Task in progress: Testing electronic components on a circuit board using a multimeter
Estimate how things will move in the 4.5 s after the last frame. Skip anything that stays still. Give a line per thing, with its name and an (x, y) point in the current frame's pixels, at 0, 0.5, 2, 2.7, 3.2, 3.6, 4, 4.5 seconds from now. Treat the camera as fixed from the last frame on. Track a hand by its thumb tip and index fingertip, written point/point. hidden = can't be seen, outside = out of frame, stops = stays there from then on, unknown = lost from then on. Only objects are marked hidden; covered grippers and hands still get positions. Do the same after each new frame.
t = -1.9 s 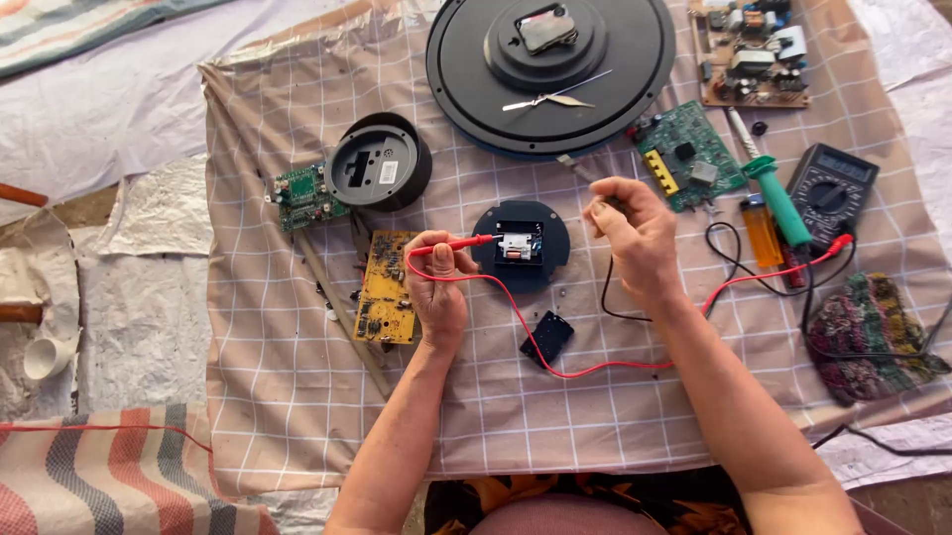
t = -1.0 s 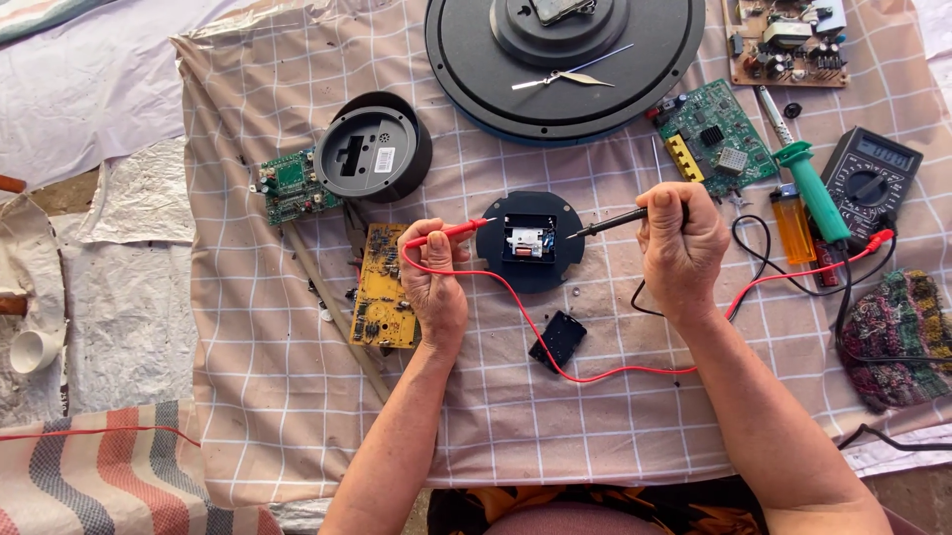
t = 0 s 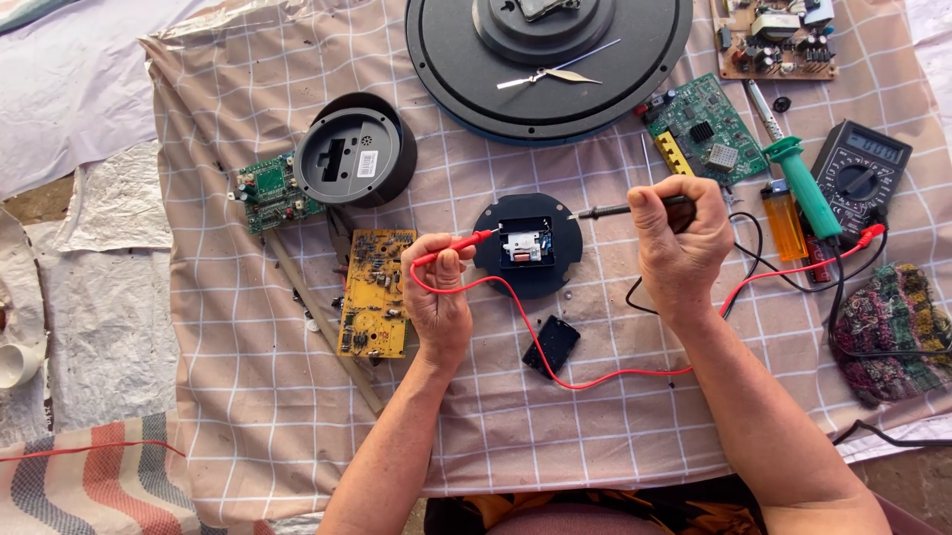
black multimeter probe: (625, 208) (594, 229) (583, 232) (585, 235) (585, 230) (589, 234) (569, 244) (562, 245)
left hand: (448, 248)/(447, 238) (442, 247)/(446, 237) (465, 248)/(467, 239) (465, 249)/(467, 243) (453, 250)/(458, 243) (451, 250)/(455, 242) (455, 251)/(460, 245) (462, 253)/(466, 246)
right hand: (635, 189)/(653, 195) (612, 215)/(613, 225) (592, 218)/(595, 227) (599, 221)/(602, 229) (599, 216)/(605, 225) (608, 222)/(611, 230) (581, 237)/(585, 239) (572, 243)/(576, 239)

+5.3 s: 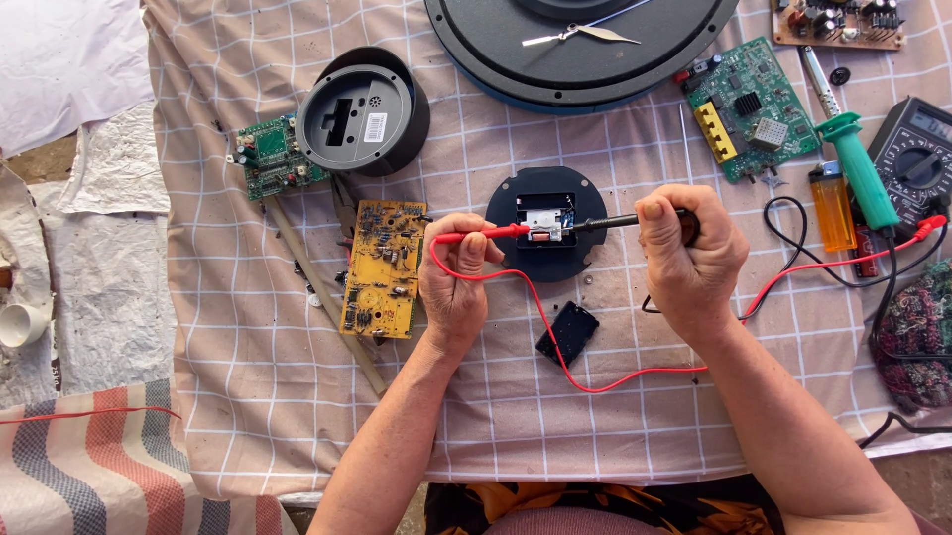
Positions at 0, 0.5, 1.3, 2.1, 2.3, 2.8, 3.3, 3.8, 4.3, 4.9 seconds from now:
red multimeter probe: (488, 233) (494, 234) (495, 237) (512, 248) (513, 247) (513, 246) (496, 240) (504, 244) (516, 250) (506, 250)
black multimeter probe: (625, 220) (610, 224) (627, 223) (613, 226) (610, 227) (606, 228) (614, 223) (626, 220) (619, 220) (620, 225)
left hand: (475, 235)/(478, 229) (483, 234)/(487, 227) (481, 241)/(486, 234) (510, 251)/(511, 241) (510, 253)/(510, 243) (509, 251)/(510, 243) (487, 248)/(488, 238) (495, 250)/(496, 239) (512, 256)/(512, 244) (500, 257)/(501, 247)
right hand: (653, 199)/(647, 211) (627, 204)/(628, 215) (648, 200)/(646, 214) (629, 202)/(632, 216) (626, 202)/(628, 217) (620, 200)/(625, 214) (632, 205)/(633, 217) (645, 197)/(646, 210) (638, 196)/(640, 211) (639, 203)/(642, 217)

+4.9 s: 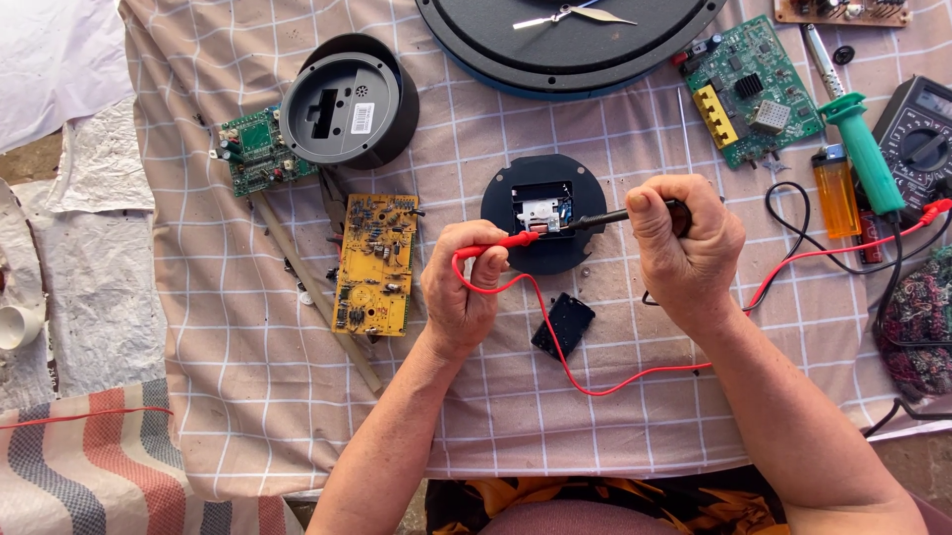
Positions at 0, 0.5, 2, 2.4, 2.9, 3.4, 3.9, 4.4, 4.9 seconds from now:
red multimeter probe: (501, 244) (506, 243) (487, 235) (483, 231) (477, 230) (477, 230) (479, 230) (478, 238) (483, 237)
black multimeter probe: (619, 215) (596, 224) (614, 212) (623, 208) (631, 200) (629, 198) (632, 202) (618, 220) (609, 219)
left hand: (495, 251)/(496, 241) (505, 246)/(503, 236) (481, 242)/(482, 230) (479, 236)/(478, 227) (473, 236)/(473, 224) (475, 236)/(474, 222) (473, 239)/(473, 225) (470, 240)/(472, 230) (480, 235)/(483, 229)
right hand: (638, 192)/(641, 206) (611, 203)/(618, 213) (636, 192)/(638, 205) (644, 183)/(647, 198) (654, 177)/(657, 192) (652, 178)/(653, 191) (652, 179)/(653, 193) (641, 191)/(641, 209) (625, 192)/(628, 209)

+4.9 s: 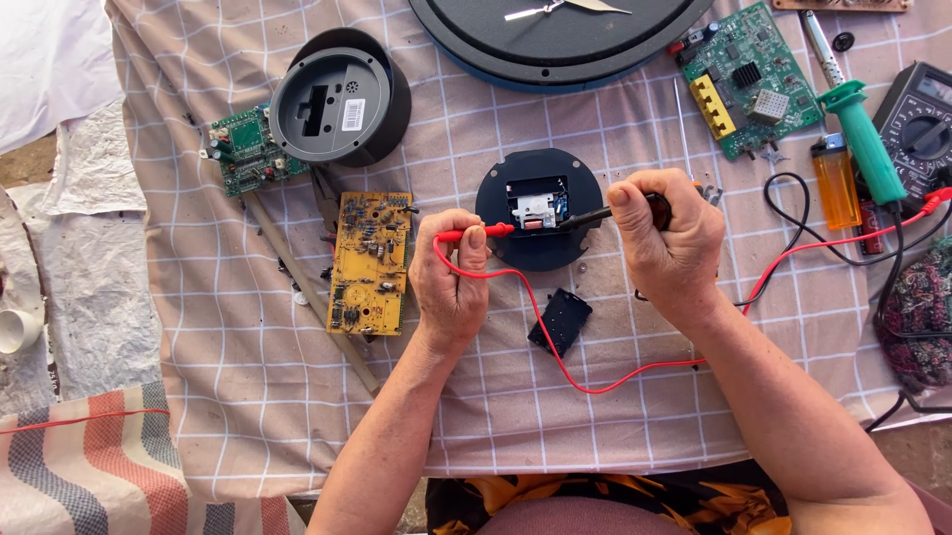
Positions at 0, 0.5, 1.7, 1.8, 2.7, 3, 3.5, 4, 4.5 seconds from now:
black multimeter probe: (604, 213) (606, 248) (621, 203) (618, 203) (619, 195) (620, 194) (619, 194) (618, 194) (632, 186)
left hand: (473, 231)/(476, 225) (465, 250)/(471, 242) (470, 236)/(473, 230) (469, 235)/(472, 229) (475, 224)/(476, 215) (474, 222)/(475, 213) (474, 221)/(475, 212) (472, 221)/(473, 212) (455, 220)/(458, 213)
right hand: (619, 184)/(623, 202) (603, 203)/(610, 226) (640, 175)/(639, 191) (638, 175)/(638, 190) (640, 159)/(634, 178) (641, 158)/(635, 177) (637, 159)/(635, 178) (638, 159)/(636, 178) (657, 154)/(651, 170)

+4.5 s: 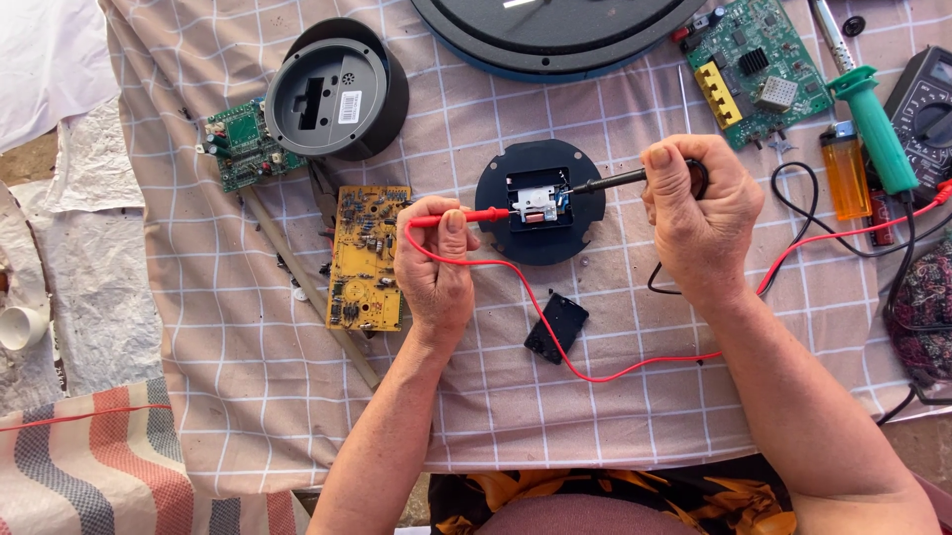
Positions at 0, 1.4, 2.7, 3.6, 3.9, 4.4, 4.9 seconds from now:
red multimeter probe: (463, 217) (462, 223) (472, 223) (493, 229) stops
black multimeter probe: (631, 177) (631, 183) (618, 190) (616, 196) (612, 197) (617, 196) (620, 190)
left hand: (451, 214)/(454, 206) (447, 221)/(453, 212) (464, 215)/(469, 212) (486, 229)/(489, 223) stops
right hand: (656, 144)/(651, 161) (657, 149)/(645, 166) (637, 153)/(636, 169) (635, 160)/(632, 179) (627, 162)/(628, 179) (638, 160)/(634, 180) (639, 156)/(640, 174)

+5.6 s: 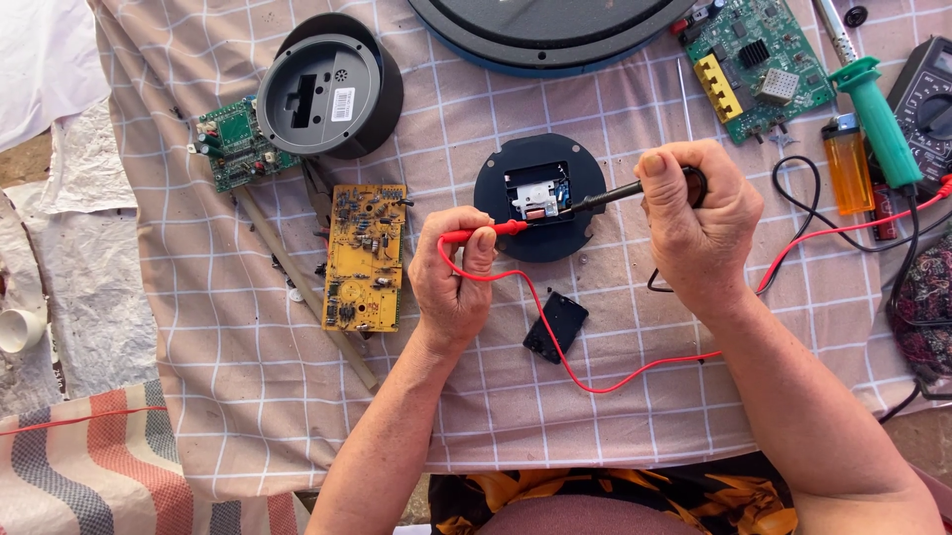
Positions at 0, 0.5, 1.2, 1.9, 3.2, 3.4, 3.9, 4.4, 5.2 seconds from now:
red multimeter probe: (488, 232) (487, 230) (490, 230) (561, 275) (683, 140) (676, 150) (713, 130) (623, 210) (553, 224)
black multimeter probe: (628, 190) (604, 199) (611, 196) (563, 242) (694, 125) (686, 140) (716, 115) (624, 201) (580, 237)
left hand: (482, 231)/(483, 227) (484, 227)/(485, 221) (484, 233)/(484, 225) (561, 271)/(568, 249) (576, 273)/(520, 164) (575, 269)/(519, 169) (569, 268)/(512, 171) (565, 293)/(515, 212) (521, 252)/(526, 223)
right hand: (653, 151)/(648, 172) (622, 163)/(623, 181) (630, 168)/(627, 188) (587, 317)/(568, 243) (751, 106)/(743, 120) (710, 127)/(715, 141) (732, 104)/(746, 112) (649, 191)/(666, 194) (613, 243)/(598, 208)

